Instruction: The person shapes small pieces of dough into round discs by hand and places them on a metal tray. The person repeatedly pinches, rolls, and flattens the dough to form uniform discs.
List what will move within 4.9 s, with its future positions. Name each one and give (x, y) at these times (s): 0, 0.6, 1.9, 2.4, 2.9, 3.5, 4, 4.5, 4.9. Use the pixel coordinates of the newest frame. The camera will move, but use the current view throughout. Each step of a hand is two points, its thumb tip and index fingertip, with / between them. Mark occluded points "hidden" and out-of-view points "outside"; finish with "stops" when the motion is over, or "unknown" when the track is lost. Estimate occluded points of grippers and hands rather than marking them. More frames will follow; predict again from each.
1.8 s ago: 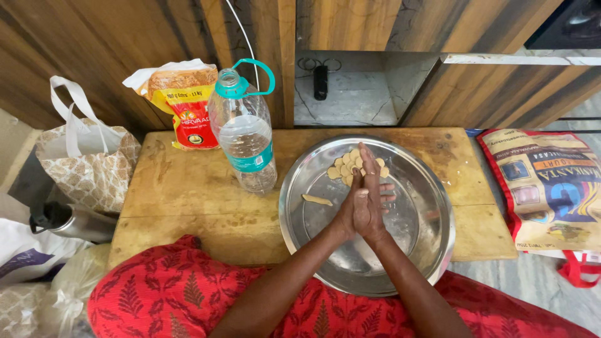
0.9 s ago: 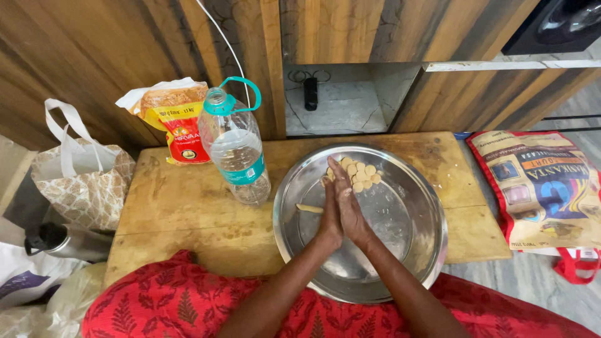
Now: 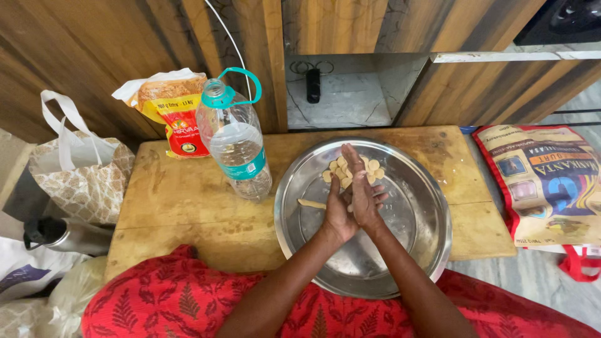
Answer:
small dough piece: hidden (341, 195) (356, 175) stops
left hand: (330, 175)/(368, 176) (311, 164)/(354, 161) (353, 172)/(353, 171) (354, 176)/(354, 176) stops
right hand: (364, 172)/(351, 145) (345, 203)/(342, 189) (363, 172)/(357, 173) (359, 176)/(355, 171) (355, 180)/(351, 172) stops

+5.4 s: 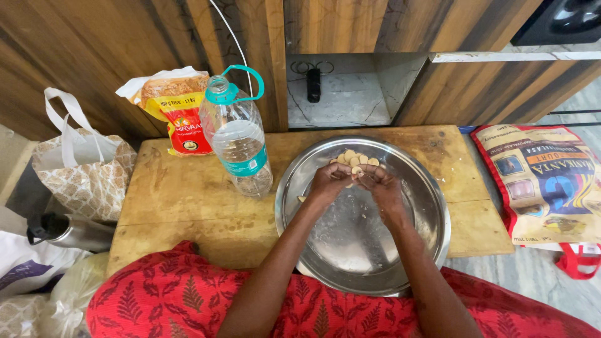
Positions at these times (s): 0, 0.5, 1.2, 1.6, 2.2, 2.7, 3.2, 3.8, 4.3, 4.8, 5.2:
right hand: (359, 175)/(357, 167) (358, 175)/(355, 173) (356, 177)/(354, 172) (360, 174)/(358, 171) (358, 177)/(356, 172) (355, 182)/(354, 177) stops

